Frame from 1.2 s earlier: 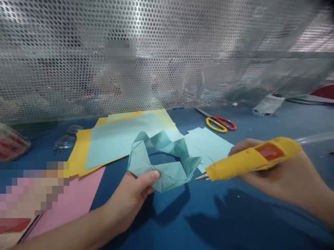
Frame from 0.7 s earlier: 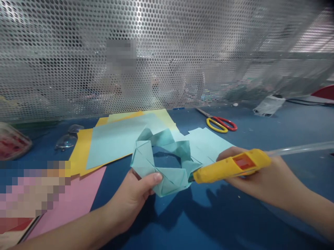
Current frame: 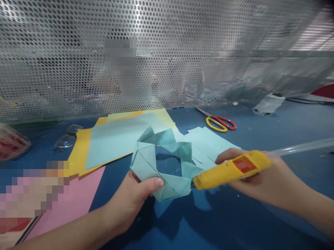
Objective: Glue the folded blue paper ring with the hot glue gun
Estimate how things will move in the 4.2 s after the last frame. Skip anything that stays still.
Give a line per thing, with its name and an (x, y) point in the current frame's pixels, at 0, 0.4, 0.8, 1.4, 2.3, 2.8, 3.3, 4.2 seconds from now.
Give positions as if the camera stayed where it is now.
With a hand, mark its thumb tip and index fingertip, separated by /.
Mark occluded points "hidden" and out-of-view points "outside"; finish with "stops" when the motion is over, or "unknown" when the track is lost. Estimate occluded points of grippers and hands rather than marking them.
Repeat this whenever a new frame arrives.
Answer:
folded blue paper ring: (165, 163) (168, 159) (168, 158) (169, 158) (168, 155) (167, 155) stops
yellow hot glue gun: (233, 170) (233, 170) (232, 172) (233, 173) (234, 172) (237, 171) (237, 171) (233, 177)
left hand: (171, 179)/(160, 186) (165, 170)/(162, 173) (166, 169)/(162, 177) (165, 166)/(164, 175) (160, 156)/(168, 156) (160, 160)/(172, 172) (182, 190)/(179, 181) (182, 194)/(177, 184)

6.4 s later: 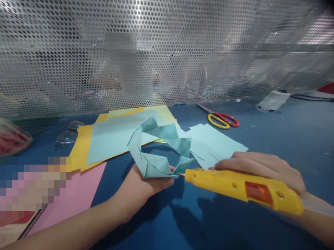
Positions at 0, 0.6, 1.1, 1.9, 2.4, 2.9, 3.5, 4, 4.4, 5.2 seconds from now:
folded blue paper ring: (160, 149) (159, 148) (155, 148) (153, 149) (155, 149) (158, 153) (162, 155) (164, 156) (160, 157) (164, 161)
yellow hot glue gun: (243, 188) (244, 203) (248, 202) (251, 193) (250, 194) (251, 194) (252, 195) (251, 185) (251, 187) (251, 191)
left hand: (176, 178)/(170, 170) (177, 179)/(171, 169) (171, 173)/(164, 165) (159, 159)/(157, 154) (159, 159)/(155, 154) (159, 158)/(160, 163) (159, 161)/(160, 165) (161, 161)/(159, 167) (156, 162)/(156, 171) (164, 177)/(158, 183)
right hand: (226, 178)/(217, 170) (232, 180)/(213, 171) (254, 197)/(216, 170) (240, 184)/(220, 166) (246, 183)/(217, 166) (239, 176)/(222, 169) (228, 173)/(223, 173) (221, 169)/(220, 175) (231, 169)/(224, 172) (226, 174)/(222, 173)

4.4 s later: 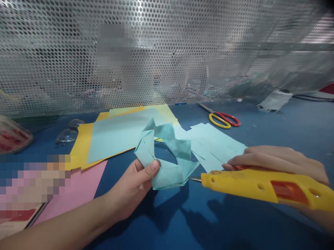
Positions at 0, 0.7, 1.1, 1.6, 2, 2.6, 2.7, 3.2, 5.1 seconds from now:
folded blue paper ring: (166, 155) (170, 158) (173, 158) (175, 152) (173, 153) (172, 153) (171, 151) (169, 150) (163, 148)
yellow hot glue gun: (265, 187) (265, 191) (258, 190) (246, 187) (246, 185) (244, 185) (244, 184) (248, 182) (269, 191)
left hand: (162, 160)/(161, 169) (170, 175)/(164, 182) (168, 174)/(166, 176) (162, 162)/(175, 157) (189, 188)/(185, 183) (190, 185)/(181, 184) (189, 186)/(180, 183) (188, 184)/(177, 179) (173, 165)/(168, 161)
right hand: (243, 168)/(232, 171) (236, 173)/(231, 172) (238, 176)/(228, 172) (229, 172)/(207, 159) (231, 174)/(208, 161) (231, 175)/(224, 173) (231, 175)/(224, 173) (231, 169)/(222, 167) (260, 175)/(232, 166)

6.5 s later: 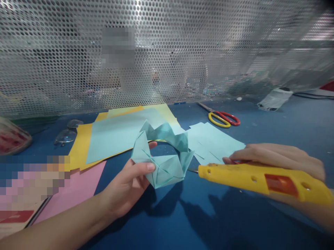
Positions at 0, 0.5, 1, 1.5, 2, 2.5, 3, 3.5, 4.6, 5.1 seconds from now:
folded blue paper ring: (162, 155) (167, 153) (172, 153) (175, 153) (176, 154) (175, 149) (173, 149) (171, 150) (176, 151) (176, 150)
yellow hot glue gun: (262, 181) (258, 183) (251, 186) (252, 186) (253, 187) (252, 183) (253, 180) (251, 181) (253, 180) (256, 181)
left hand: (158, 162)/(155, 142) (161, 162)/(160, 158) (166, 160)/(164, 168) (170, 165)/(168, 172) (168, 166)/(166, 174) (162, 169)/(172, 165) (170, 218)/(171, 148) (185, 186)/(177, 174) (182, 187)/(178, 180) (182, 185)/(175, 178)
right hand: (242, 164)/(235, 167) (231, 171)/(230, 171) (230, 178)/(228, 173) (231, 177)/(229, 173) (234, 174)/(230, 173) (227, 171)/(227, 172) (227, 168)/(225, 169) (226, 168)/(214, 161) (231, 173)/(210, 158) (223, 166)/(213, 160)

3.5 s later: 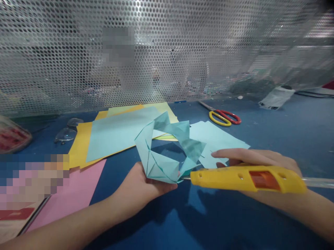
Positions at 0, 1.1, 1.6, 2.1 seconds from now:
yellow hot glue gun: (248, 179) (250, 179) (252, 179) (254, 185)
left hand: (183, 184)/(175, 173) (179, 185)/(176, 178) (179, 183)/(172, 177) (180, 177)/(172, 174)
right hand: (224, 167)/(212, 159) (228, 171)/(207, 156) (220, 164)/(211, 159) (231, 167)/(218, 162)

